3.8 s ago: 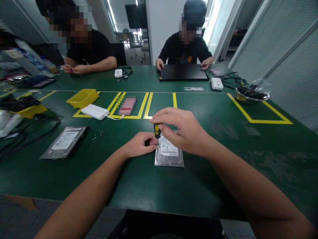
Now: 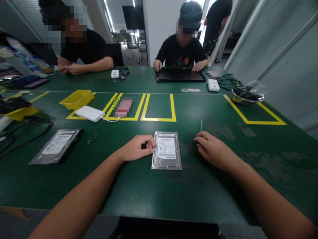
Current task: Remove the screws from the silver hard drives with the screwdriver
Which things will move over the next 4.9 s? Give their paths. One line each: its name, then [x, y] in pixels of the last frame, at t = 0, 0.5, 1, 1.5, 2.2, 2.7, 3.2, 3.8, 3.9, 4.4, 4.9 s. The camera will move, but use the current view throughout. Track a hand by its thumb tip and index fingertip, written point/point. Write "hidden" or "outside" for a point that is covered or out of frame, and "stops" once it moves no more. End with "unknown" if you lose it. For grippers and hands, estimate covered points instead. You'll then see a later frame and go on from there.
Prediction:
left hand: [154, 151]/[154, 149] [154, 149]/[155, 149] [152, 147]/[152, 145] [130, 125]/[126, 122] [123, 130]/[109, 131] [124, 131]/[110, 131] [126, 132]/[112, 131] [128, 132]/[116, 126] [127, 131]/[117, 125] [108, 131]/[105, 130] [103, 130]/[101, 129]

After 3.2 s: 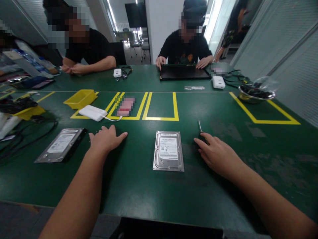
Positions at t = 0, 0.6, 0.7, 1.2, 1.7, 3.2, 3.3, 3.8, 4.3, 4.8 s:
left hand: [127, 132]/[114, 130] [129, 131]/[118, 125] [129, 131]/[119, 125] [110, 130]/[107, 129] [105, 130]/[103, 129] [121, 124]/[119, 129] [128, 125]/[126, 129] [161, 135]/[161, 139] [182, 147]/[185, 149] [181, 151]/[184, 153]

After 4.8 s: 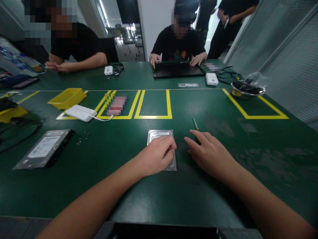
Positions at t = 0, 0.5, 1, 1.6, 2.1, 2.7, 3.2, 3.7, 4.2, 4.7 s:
right hand: [193, 149]/[186, 139] [194, 149]/[187, 139] [196, 147]/[189, 137] [196, 147]/[190, 137] [197, 148]/[190, 137] [197, 148]/[190, 137] [197, 148]/[190, 137] [197, 148]/[190, 138] [196, 149]/[190, 138] [197, 147]/[197, 138]

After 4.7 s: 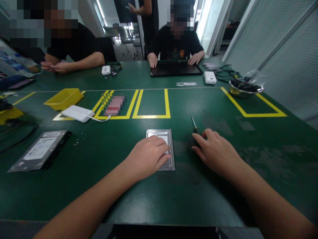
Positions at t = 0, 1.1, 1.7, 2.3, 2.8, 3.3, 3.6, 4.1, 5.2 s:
black and yellow screwdriver: [196, 131] [204, 127] [202, 119] [180, 128] [178, 129] [177, 129] [177, 129] [176, 130] [175, 131]
right hand: [195, 146]/[195, 137] [201, 133]/[200, 123] [201, 120]/[203, 102] [182, 122]/[178, 116] [178, 122]/[176, 117] [178, 122]/[175, 117] [178, 124]/[173, 118] [183, 128]/[171, 122] [182, 131]/[172, 127]

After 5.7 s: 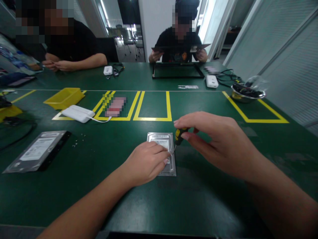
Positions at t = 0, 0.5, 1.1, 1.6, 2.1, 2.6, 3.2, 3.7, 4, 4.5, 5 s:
right hand: [188, 137]/[177, 132] [186, 136]/[178, 134] [187, 136]/[178, 134] [187, 134]/[180, 133] [186, 134]/[182, 133] [188, 136]/[182, 135] [187, 139]/[181, 138] [184, 137]/[182, 136] [185, 135]/[180, 134] [181, 135]/[177, 129] [184, 134]/[177, 128]

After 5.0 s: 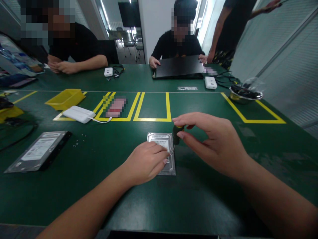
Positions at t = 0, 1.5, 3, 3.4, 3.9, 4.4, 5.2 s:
right hand: [183, 133]/[176, 127] [183, 135]/[176, 131] [183, 136]/[180, 134] [189, 134]/[179, 127] [186, 135]/[178, 128] [184, 136]/[177, 133] [188, 136]/[176, 130]

